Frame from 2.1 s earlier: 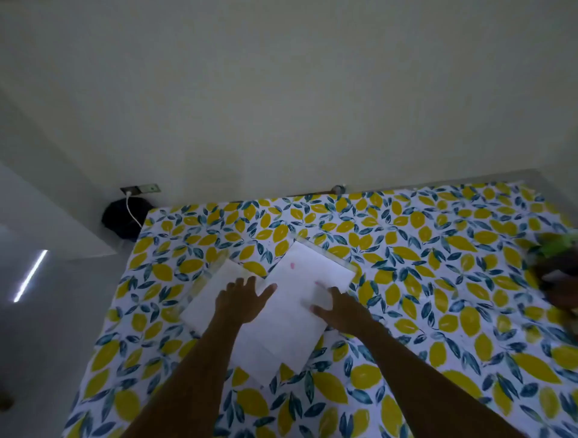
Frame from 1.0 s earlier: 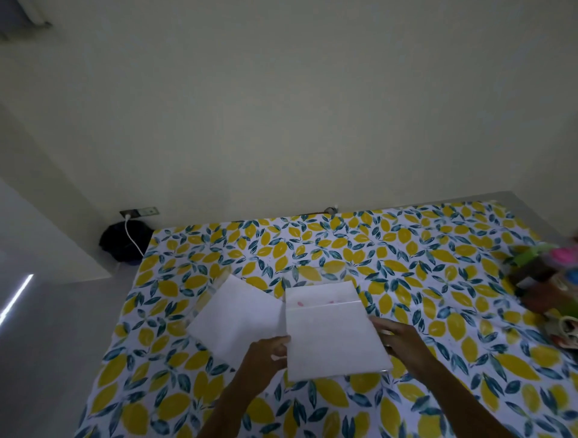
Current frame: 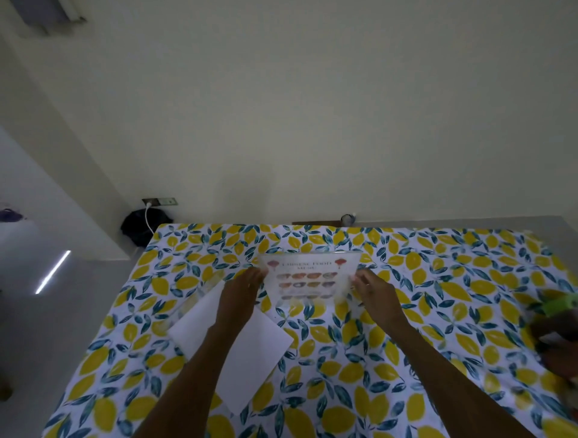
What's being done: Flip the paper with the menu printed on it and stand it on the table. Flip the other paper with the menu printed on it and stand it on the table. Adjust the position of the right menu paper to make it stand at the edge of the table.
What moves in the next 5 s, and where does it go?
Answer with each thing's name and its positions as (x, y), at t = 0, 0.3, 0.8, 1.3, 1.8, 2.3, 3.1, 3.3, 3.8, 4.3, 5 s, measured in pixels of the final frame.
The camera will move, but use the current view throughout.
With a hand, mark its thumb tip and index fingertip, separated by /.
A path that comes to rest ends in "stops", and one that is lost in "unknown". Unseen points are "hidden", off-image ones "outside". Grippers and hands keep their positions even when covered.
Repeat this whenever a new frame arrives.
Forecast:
Chinese food menu with red lanterns in a clear stand: (309, 279) (306, 272) (306, 264) stops
Thai food menu with dish photos in a clear stand: (233, 343) (233, 343) (233, 343) (233, 343) (226, 344) (205, 327) (214, 272) (218, 268) (220, 269) (222, 268) (211, 267)
left hand: (260, 272)/(264, 273) (263, 263)/(264, 268) (262, 267)/(264, 260) (224, 338)/(205, 332) (184, 359)/(189, 351) (153, 335)/(161, 325) (174, 272)/(169, 283) (176, 268)/(171, 279) (174, 269)/(173, 275) (175, 288)/(161, 271) (267, 294)/(257, 275)
right hand: (353, 275)/(355, 282) (349, 264)/(350, 271) (349, 258)/(349, 261) (295, 323)/(304, 323) (265, 342)/(273, 327) (242, 338)/(233, 320) (237, 253)/(243, 260) (239, 251)/(246, 258) (241, 253)/(246, 261) (235, 274)/(244, 267) (320, 300)/(329, 285)

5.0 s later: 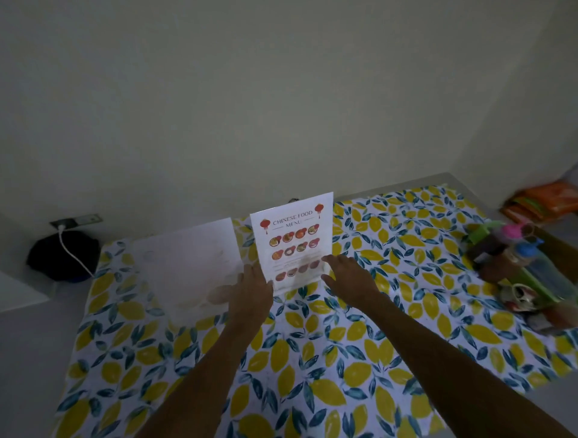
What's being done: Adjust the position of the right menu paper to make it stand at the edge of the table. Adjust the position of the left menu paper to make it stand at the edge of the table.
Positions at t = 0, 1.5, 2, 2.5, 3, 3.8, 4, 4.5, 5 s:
Chinese food menu with red lanterns in a clear stand: (294, 246) (427, 175) (446, 162) (433, 165) stops
left hand: (271, 282)/(255, 267) (403, 190)/(398, 187) (441, 172)/(436, 170) (428, 170)/(423, 168) (427, 171)/(423, 170) (441, 170)/(429, 163) (443, 174)/(425, 167) (384, 245)/(358, 229) (255, 316)/(220, 306)
right hand: (324, 274)/(326, 258) (483, 183)/(489, 187) (490, 161)/(496, 164) (469, 165)/(471, 166) (467, 166)/(467, 168) (478, 162)/(480, 156) (470, 167)/(469, 156) (398, 236)/(390, 214) (292, 298)/(284, 267)

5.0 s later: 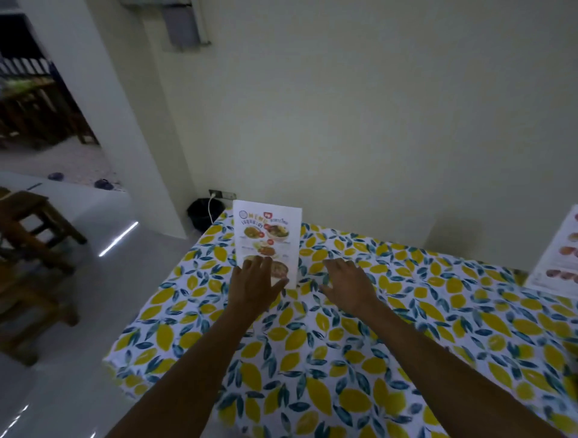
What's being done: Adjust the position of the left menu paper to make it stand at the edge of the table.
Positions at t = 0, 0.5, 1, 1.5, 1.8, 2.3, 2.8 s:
Thai food menu with dish photos in a clear stand: (266, 246) (267, 243) (264, 217) (247, 186) (245, 188) stops
left hand: (284, 278)/(267, 260) (245, 253)/(229, 241) (238, 215)/(230, 205) (225, 186)/(224, 185) (225, 188)/(225, 187) (225, 191)/(225, 184) (222, 196)/(217, 187)
right hand: (319, 283)/(325, 259) (294, 265)/(304, 252) (284, 231)/(290, 234) (265, 201)/(270, 202) (263, 203)/(270, 204) (262, 204)/(268, 207) (273, 199)/(280, 200)

